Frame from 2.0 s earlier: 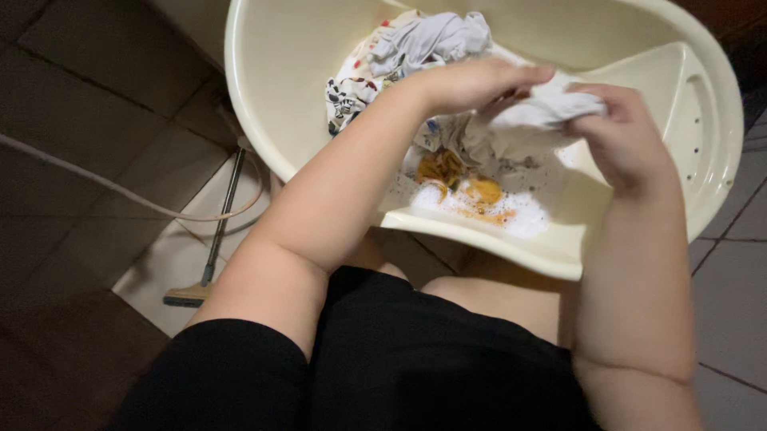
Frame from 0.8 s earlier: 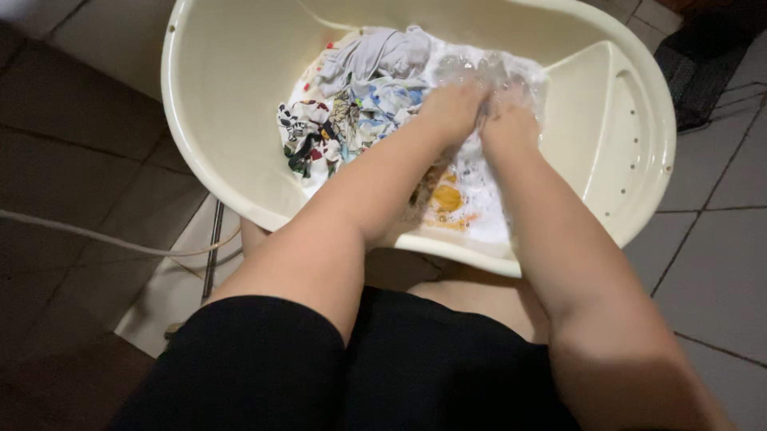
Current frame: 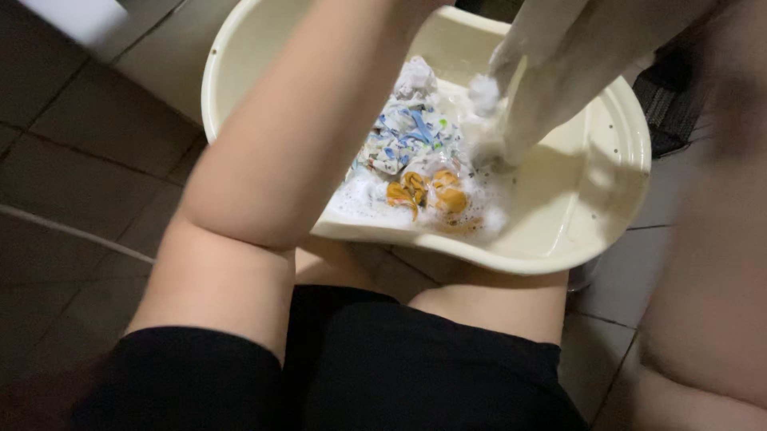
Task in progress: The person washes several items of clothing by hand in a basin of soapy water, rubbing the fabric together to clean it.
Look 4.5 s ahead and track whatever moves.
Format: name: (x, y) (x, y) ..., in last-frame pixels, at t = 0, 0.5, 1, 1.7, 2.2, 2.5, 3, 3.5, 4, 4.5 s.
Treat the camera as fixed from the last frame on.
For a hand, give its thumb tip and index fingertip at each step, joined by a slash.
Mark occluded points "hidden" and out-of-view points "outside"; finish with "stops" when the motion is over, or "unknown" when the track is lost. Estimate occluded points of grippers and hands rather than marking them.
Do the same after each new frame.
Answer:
plain white garment: (569, 54) (461, 152) (463, 174) (477, 129) (477, 116) (426, 99) (453, 144) (459, 154) (446, 110) (459, 132)
left hand: outside (495, 111)/(496, 100) (506, 118)/(504, 109) (536, 236)/(543, 191) (520, 110)/(517, 45) (423, 46)/(421, 42) (487, 98)/(488, 90) (491, 113)/(484, 105) (447, 58)/(442, 54) (506, 111)/(497, 103)
right hand: outside (480, 89)/(457, 100) (479, 88)/(459, 90) (501, 78)/(468, 84) (493, 91)/(467, 87) (460, 126)/(461, 118) (478, 90)/(452, 92) (481, 76)/(452, 93) (473, 97)/(467, 93) (508, 93)/(477, 80)

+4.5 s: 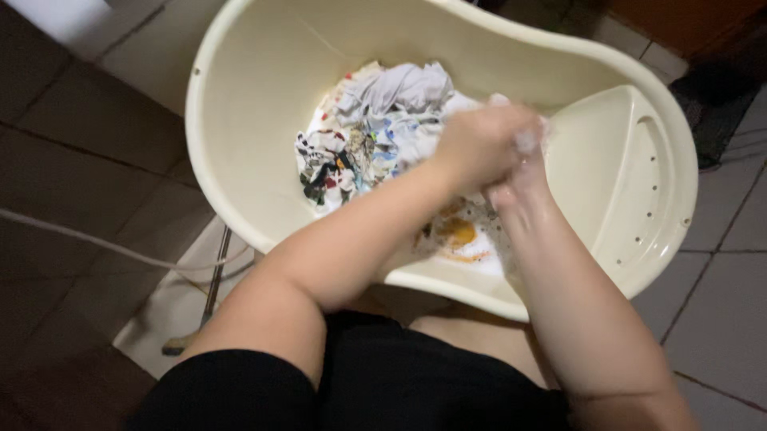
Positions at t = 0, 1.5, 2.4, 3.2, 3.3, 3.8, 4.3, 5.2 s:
plain white garment: (479, 150) (477, 94) (479, 127) (510, 115) (502, 119) (469, 66) (513, 105) (484, 77)
left hand: (535, 133)/(526, 123) (457, 28)/(464, 22) (502, 69)/(495, 71) (490, 67)/(511, 72) (498, 97)/(509, 88) (420, 1)/(446, 17) (531, 130)/(527, 122) (458, 41)/(462, 28)
right hand: (538, 109)/(504, 91) (521, 96)/(517, 90) (503, 98)/(490, 114) (529, 123)/(520, 57) (519, 124)/(518, 68) (535, 90)/(514, 95) (528, 106)/(507, 98) (509, 115)/(503, 86)

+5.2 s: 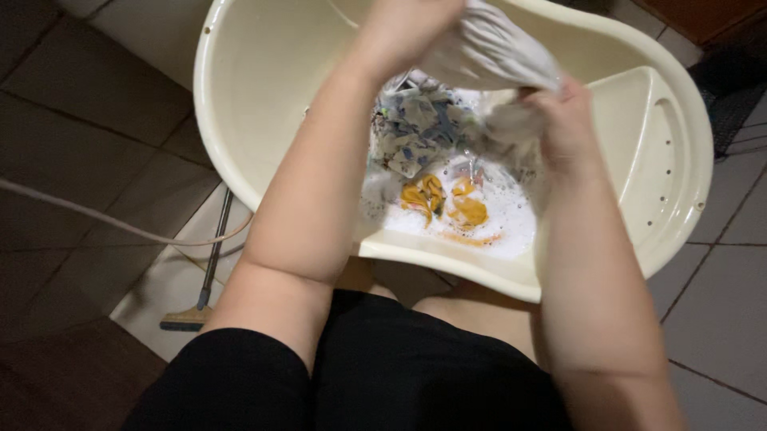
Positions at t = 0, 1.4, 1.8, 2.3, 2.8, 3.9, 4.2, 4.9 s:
plain white garment: (497, 60) (559, 94) (526, 113) (509, 131) stops
blue-trimmed patterned baby garment: (419, 129) (419, 129) (419, 129) (443, 134) (481, 124) (486, 132) (484, 148) (411, 82)
left hand: (474, 20)/(478, 8) (580, 97)/(576, 45) (541, 60)/(545, 52) (477, 92)/(469, 88) (474, 39)/(468, 27) (484, 81)/(478, 75) (449, 68)/(429, 93) (427, 60)/(408, 43)
right hand: (521, 100)/(516, 71) (488, 113)/(491, 82) (519, 135)/(547, 94) (473, 127)/(489, 126) (523, 102)/(513, 88) (584, 77)/(576, 97) (629, 91)/(609, 127) (417, 191)/(430, 180)

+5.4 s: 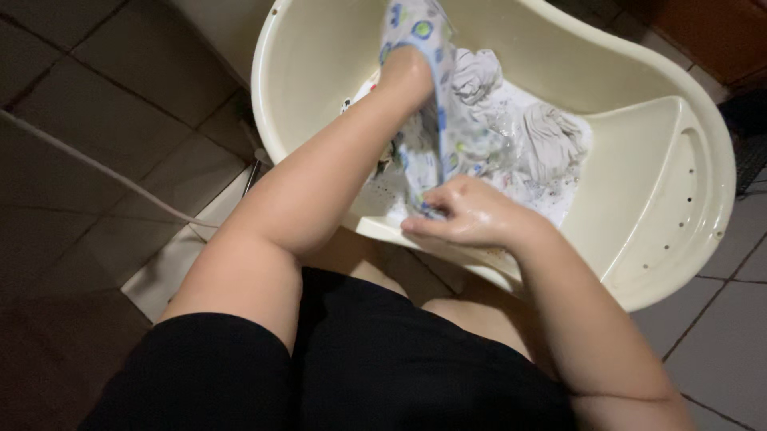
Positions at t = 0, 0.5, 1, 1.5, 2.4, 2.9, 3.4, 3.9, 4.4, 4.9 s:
blue-trimmed patterned baby garment: (434, 90) (491, 117) (544, 123) (538, 144) (542, 87) (478, 145) (501, 168) (502, 150) (509, 161) (506, 164)
left hand: (443, 72)/(440, 67) (516, 131)/(538, 112) (491, 172)/(506, 157) (500, 188)/(500, 178) (459, 32)/(464, 35) (454, 103)/(461, 88) (476, 169)/(499, 152) (491, 76)/(488, 64) (538, 124)/(544, 121) (529, 97)/(532, 86)
right hand: (406, 229)/(441, 226) (577, 93)/(580, 78) (650, 98)/(616, 80) (586, 115)/(560, 121) (734, 92)/(669, 73) (516, 154)/(528, 129) (526, 169)/(528, 160) (543, 127)/(521, 126) (547, 109)/(519, 107) (552, 123)/(532, 121)

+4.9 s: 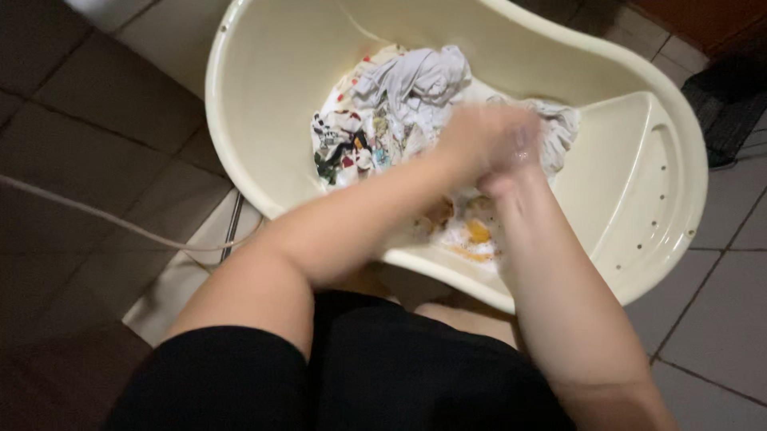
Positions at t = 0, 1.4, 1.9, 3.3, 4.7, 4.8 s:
blue-trimmed patterned baby garment: (485, 156) (459, 112) (482, 147) (468, 106) (480, 131) (487, 121)
left hand: (505, 83)/(507, 72) (417, 13)/(409, 23) (525, 108)/(522, 98) (477, 53)/(482, 55) (475, 51)/(465, 44) (475, 28)/(467, 11)
right hand: (531, 108)/(510, 108) (499, 103)/(486, 93) (521, 101)/(498, 94) (517, 86)/(499, 87) (502, 86)/(476, 86) (500, 99)/(486, 79)

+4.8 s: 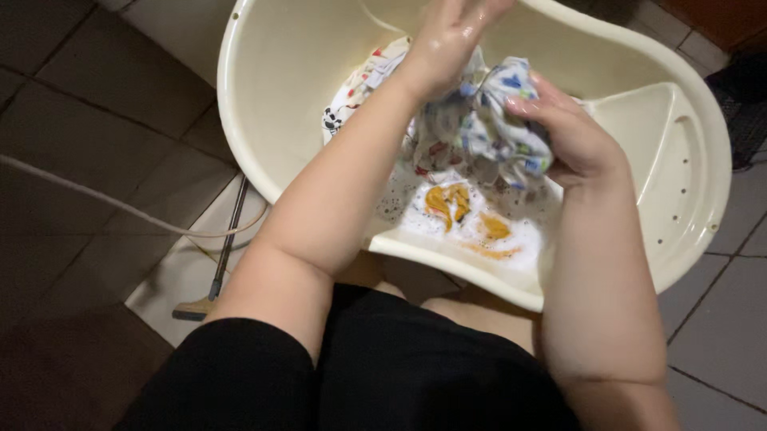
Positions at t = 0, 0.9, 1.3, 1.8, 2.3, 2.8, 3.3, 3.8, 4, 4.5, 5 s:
blue-trimmed patterned baby garment: (501, 120) (483, 111) (481, 103) (480, 97) (484, 178) (494, 132) (490, 125) (521, 86) (497, 87) (494, 128) (512, 85)
left hand: (490, 21)/(482, 2) (552, 109)/(544, 107) (556, 133)/(551, 126) (466, 74)/(461, 59) (472, 138)/(465, 127) (494, 66)/(488, 65) (539, 67)/(535, 62) (548, 114)/(546, 100) (530, 77)/(520, 77) (516, 21)/(505, 28) (518, 34)/(503, 31)
right hand: (516, 97)/(501, 75) (528, 82)/(508, 79) (549, 75)/(525, 79) (515, 114)/(512, 106) (478, 159)/(498, 151) (531, 103)/(531, 111) (521, 78)/(498, 80) (566, 101)/(546, 97) (520, 72)/(500, 72) (500, 105)/(493, 80) (604, 41)/(583, 44)

